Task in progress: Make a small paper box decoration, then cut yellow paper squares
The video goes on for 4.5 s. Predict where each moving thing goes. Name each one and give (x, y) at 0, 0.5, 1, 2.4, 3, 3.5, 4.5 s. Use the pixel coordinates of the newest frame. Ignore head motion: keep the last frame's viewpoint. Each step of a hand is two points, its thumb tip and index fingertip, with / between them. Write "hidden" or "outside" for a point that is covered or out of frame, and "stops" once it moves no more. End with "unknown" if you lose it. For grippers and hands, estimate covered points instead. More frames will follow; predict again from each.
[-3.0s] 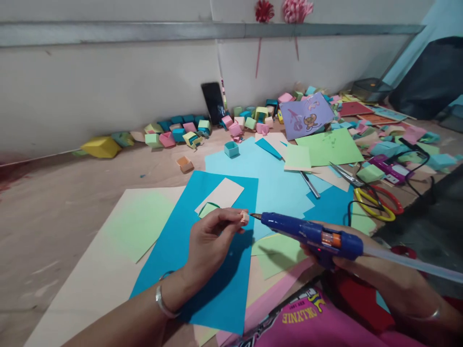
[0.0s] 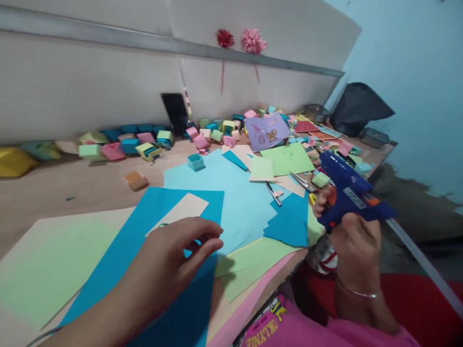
blue hot glue gun: (350, 191) (350, 195) (319, 202) (226, 229) (232, 218) (227, 233) (230, 238)
tiny folded peach paper piece: (278, 194) (280, 188) (276, 198) (176, 235) (173, 236) (170, 236) (162, 235)
left hand: (221, 239)/(223, 241) (281, 193)/(275, 193) (271, 199)/(267, 205) (188, 221)/(193, 236) (186, 222)/(186, 234) (184, 219)/(190, 229) (177, 221)/(179, 232)
right hand: (341, 210)/(327, 201) (346, 215)/(335, 200) (324, 226)/(307, 209) (249, 229)/(232, 221) (260, 222)/(238, 213) (254, 232)/(236, 225) (259, 238)/(241, 229)

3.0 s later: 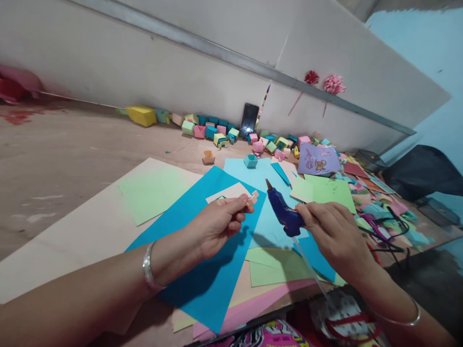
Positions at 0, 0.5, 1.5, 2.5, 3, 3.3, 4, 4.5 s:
blue hot glue gun: (284, 211) (276, 221) (280, 225) (311, 187) (291, 219) (293, 231) (284, 223) (294, 227)
tiny folded peach paper piece: (252, 200) (250, 199) (250, 195) (252, 186) (251, 192) (250, 195) (261, 194) (254, 196)
left hand: (253, 197)/(251, 205) (252, 194)/(254, 203) (250, 193)/(248, 202) (245, 188)/(244, 196) (245, 195)/(246, 200) (249, 195)/(250, 203) (251, 199)/(253, 200) (248, 198)/(253, 205)
right hand: (307, 225)/(294, 209) (299, 231)/(288, 217) (305, 237)/(294, 222) (322, 198)/(304, 197) (295, 237)/(283, 228) (303, 252)/(287, 244) (297, 254)/(286, 236) (303, 252)/(287, 240)

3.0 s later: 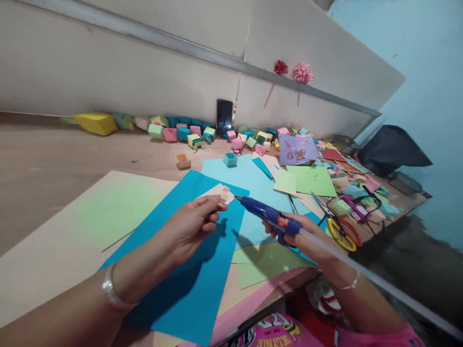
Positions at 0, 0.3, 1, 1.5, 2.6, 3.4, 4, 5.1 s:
blue hot glue gun: (272, 216) (272, 229) (264, 222) (274, 224) (276, 227) (280, 230) (280, 230) (288, 221)
tiny folded peach paper piece: (224, 196) (225, 200) (228, 198) (228, 201) (230, 208) (231, 208) (231, 209) (231, 204)
left hand: (221, 199)/(223, 204) (225, 199)/(227, 206) (228, 202)/(231, 203) (225, 201)/(230, 208) (231, 207)/(233, 216) (232, 207)/(234, 216) (233, 211)/(233, 218) (232, 204)/(232, 213)
right hand: (276, 234)/(266, 226) (282, 250)/(269, 242) (278, 252)/(267, 235) (283, 249)/(269, 238) (287, 249)/(274, 238) (289, 253)/(275, 242) (290, 253)/(277, 242) (279, 244)/(273, 239)

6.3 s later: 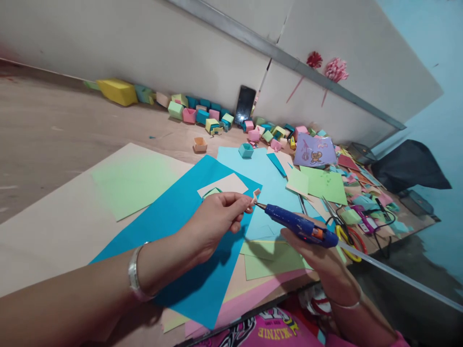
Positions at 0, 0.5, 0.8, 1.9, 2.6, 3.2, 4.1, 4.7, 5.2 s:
blue hot glue gun: (302, 226) (299, 227) (299, 227) (298, 225) (301, 226) (300, 230) (304, 230) (296, 184) (270, 176)
tiny folded peach paper piece: (254, 200) (253, 203) (253, 204) (253, 207) (253, 211) (254, 212) (254, 214) (252, 195) (255, 212)
left hand: (254, 198)/(253, 211) (252, 202)/(251, 215) (253, 203)/(250, 217) (254, 206)/(251, 217) (257, 208)/(252, 220) (255, 207)/(253, 219) (252, 213)/(251, 220) (252, 204)/(256, 200) (278, 221)/(255, 226)
right hand: (290, 229)/(297, 244) (284, 231)/(300, 243) (284, 230)/(300, 242) (291, 228)/(306, 240) (295, 229)/(309, 241) (297, 232)/(309, 243) (300, 232)/(314, 244) (287, 195)/(294, 196) (285, 184)/(280, 186)

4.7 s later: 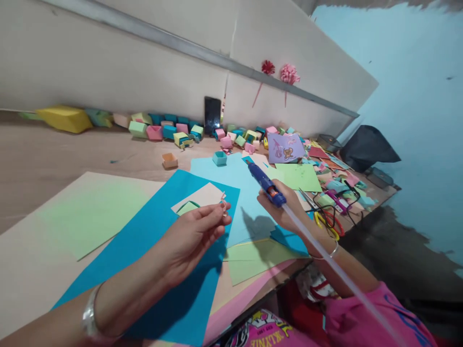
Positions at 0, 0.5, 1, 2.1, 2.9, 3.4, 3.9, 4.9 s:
blue hot glue gun: (265, 183) (242, 180) (238, 185) (265, 191) (258, 195) (255, 198) (282, 230) (272, 236)
tiny folded peach paper piece: (224, 202) (226, 219) (218, 218) (230, 214) (236, 227) (234, 227) (224, 216) (224, 217)
left hand: (225, 212)/(229, 206) (247, 223)/(229, 232) (238, 217)/(226, 235) (227, 219)/(237, 198) (243, 230)/(238, 236) (244, 231)/(238, 224) (230, 219)/(224, 217) (223, 218)/(225, 222)
right hand: (259, 196)/(266, 195) (256, 185)/(252, 188) (254, 190)/(249, 194) (253, 209)/(252, 209) (239, 216)/(242, 217) (236, 218)/(241, 213) (264, 237)/(281, 244) (259, 241)/(276, 252)

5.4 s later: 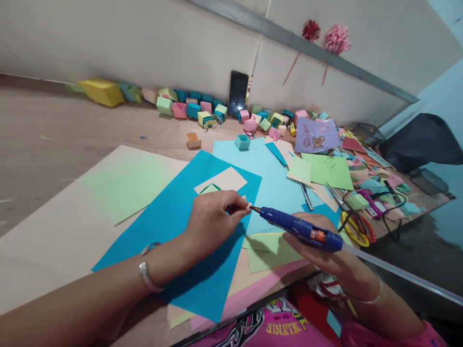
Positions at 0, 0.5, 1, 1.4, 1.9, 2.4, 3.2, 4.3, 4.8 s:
blue hot glue gun: (301, 228) (302, 227) (306, 225) (309, 224) (299, 220) (295, 222) (301, 223) (303, 224) (304, 224)
left hand: (249, 207)/(248, 210) (250, 205)/(249, 212) (247, 199)/(242, 203) (246, 197)/(242, 201) (244, 199)/(243, 202) (243, 201)/(242, 203) (245, 203)/(244, 206) stops

